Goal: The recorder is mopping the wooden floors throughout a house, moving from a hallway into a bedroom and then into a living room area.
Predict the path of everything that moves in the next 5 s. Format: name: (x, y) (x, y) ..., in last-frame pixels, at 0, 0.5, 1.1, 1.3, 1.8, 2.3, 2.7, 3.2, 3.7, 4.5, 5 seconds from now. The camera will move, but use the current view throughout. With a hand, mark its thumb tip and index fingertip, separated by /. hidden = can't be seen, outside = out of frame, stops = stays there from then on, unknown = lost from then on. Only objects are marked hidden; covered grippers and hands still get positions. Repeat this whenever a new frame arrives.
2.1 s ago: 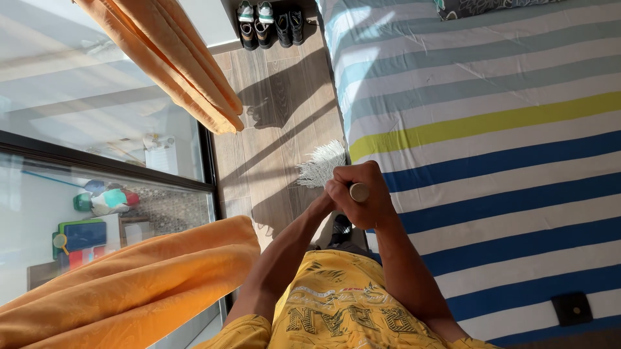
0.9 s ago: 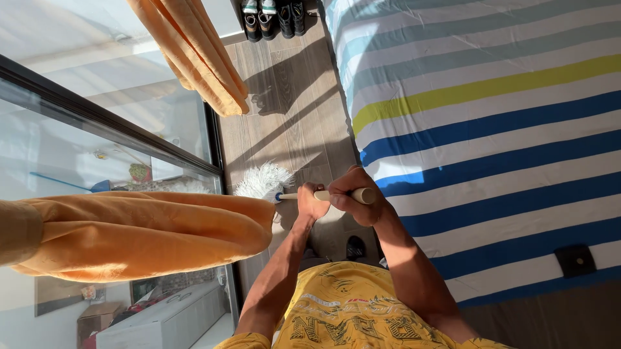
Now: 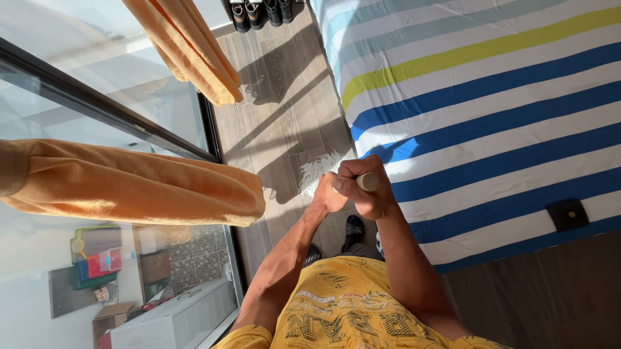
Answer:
white string mop with wooden handle: (322, 173) (263, 227) (324, 244) (358, 241) (368, 254) (301, 309) outside (388, 337) outside outside outside
left hand: (352, 188)/(346, 190) (302, 212)/(299, 215) (367, 220)/(362, 230) (396, 224)/(391, 232) (399, 257)/(396, 246) (343, 282)/(335, 285) (335, 305)/(334, 309) (419, 297)/(407, 305) (427, 334)/(415, 334) (342, 333)/(344, 337) (401, 320)/(397, 337)
right hand: (338, 182)/(359, 190) (307, 238)/(327, 236) (401, 266)/(407, 268) (424, 282)/(440, 285) (397, 299)/(413, 308) outside outside outside outside outside outside

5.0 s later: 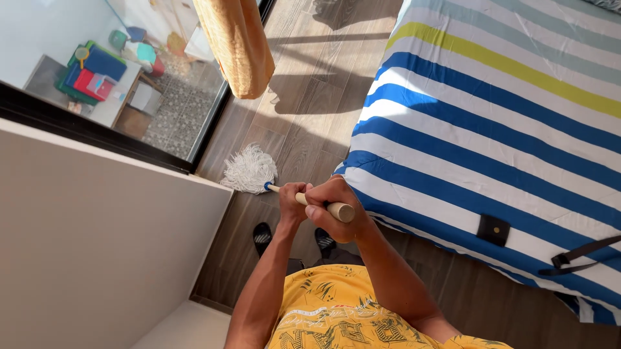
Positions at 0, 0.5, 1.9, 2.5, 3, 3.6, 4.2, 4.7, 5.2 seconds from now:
white string mop with wooden handle: (275, 188) (264, 242) (304, 286) (333, 272) outside outside (434, 296) outside outside
left hand: (313, 184)/(300, 197) (300, 221)/(296, 230) (319, 246)/(326, 266) (341, 267)/(344, 270) (336, 316)/(326, 321) (376, 294)/(384, 307) (437, 256)/(435, 268) (424, 313)/(417, 327) outside
right hand: (313, 211)/(332, 212) (311, 257)/(326, 256) (361, 322)/(369, 317) outside/(372, 336) outside outside/(462, 342) outside/(525, 342) outside outside

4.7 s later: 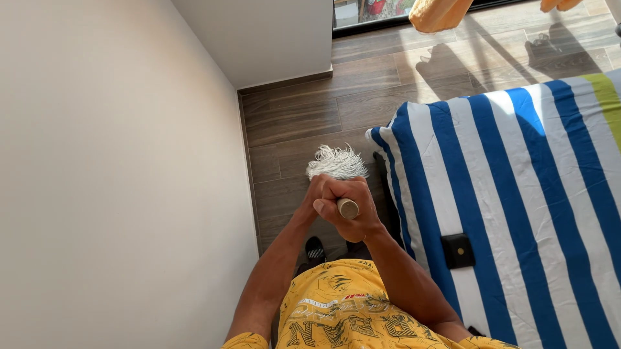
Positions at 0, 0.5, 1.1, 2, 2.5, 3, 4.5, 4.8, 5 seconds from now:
white string mop with wooden handle: (330, 171) (261, 218) (371, 225) (365, 266) (287, 340) outside outside outside outside
left hand: (345, 190)/(330, 193) (305, 213)/(299, 224) (404, 223)/(392, 234) (379, 271)/(371, 266) (328, 306)/(321, 314) (389, 329)/(377, 340) outside outside outside
right hand: (318, 204)/(338, 210) (308, 254)/(321, 255) (418, 277)/(429, 281) (389, 325)/(407, 337) outside outside outside outside outside

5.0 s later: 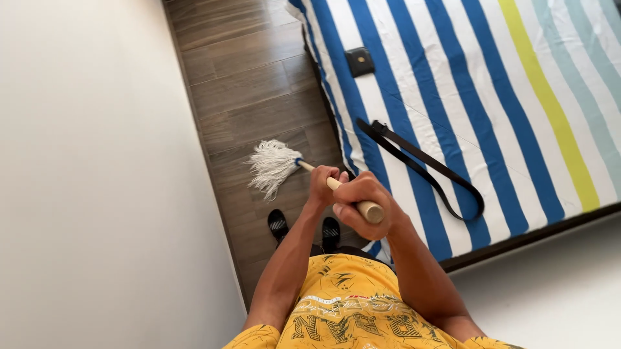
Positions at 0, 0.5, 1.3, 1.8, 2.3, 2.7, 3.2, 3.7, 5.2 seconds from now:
white string mop with wooden handle: (307, 166) (345, 189) (235, 264) (305, 280) (369, 289) (341, 316) outside outside outside
left hand: (347, 174)/(331, 185) (355, 209)/(351, 213) (281, 245)/(274, 255) (345, 255)/(331, 266) (386, 280)/(377, 284) (354, 308)/(348, 302) (308, 330)/(303, 334) (357, 337)/(347, 347) outside
right hand: (343, 206)/(348, 208) (332, 230)/(352, 237) (269, 314)/(288, 312) (358, 340)/(377, 343) outside outside outside outside outside

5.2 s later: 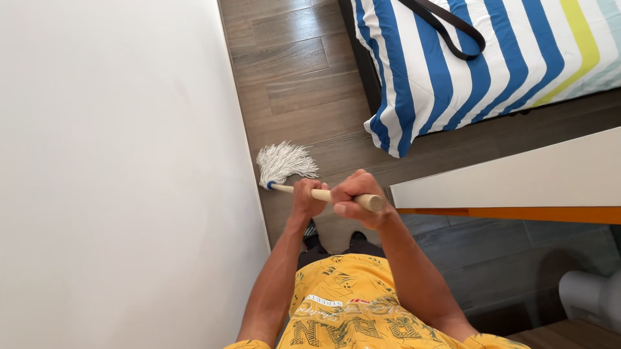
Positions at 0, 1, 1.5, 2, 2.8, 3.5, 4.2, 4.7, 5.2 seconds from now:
white string mop with wooden handle: (284, 188) (388, 215) (308, 254) (335, 297) (422, 319) outside outside outside outside
left hand: (326, 183)/(319, 194) (414, 236)/(409, 232) (342, 253)/(336, 251) (378, 268)/(367, 279) (443, 320)/(439, 320) (360, 338)/(354, 339) (432, 348)/outside outside outside
right hand: (337, 207)/(354, 210) (414, 260)/(433, 270) (348, 315)/(362, 316) outside outside outside outside outside outside

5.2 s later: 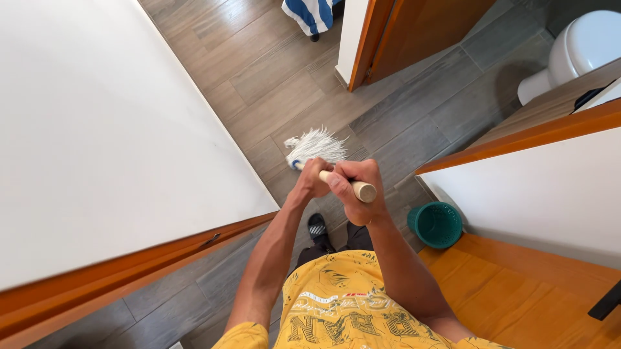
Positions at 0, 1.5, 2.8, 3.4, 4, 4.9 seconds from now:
white string mop with wooden handle: (301, 166) (396, 197) (387, 249) (411, 285) (301, 279) outside
left hand: (336, 180)/(331, 176) (402, 229)/(397, 224) (406, 256)/(390, 259) (399, 296)/(387, 282) (321, 290)/(310, 282) outside
right hand: (331, 176)/(343, 190) (409, 234)/(416, 252) (400, 332)/(411, 346) (383, 343)/outside outside outside

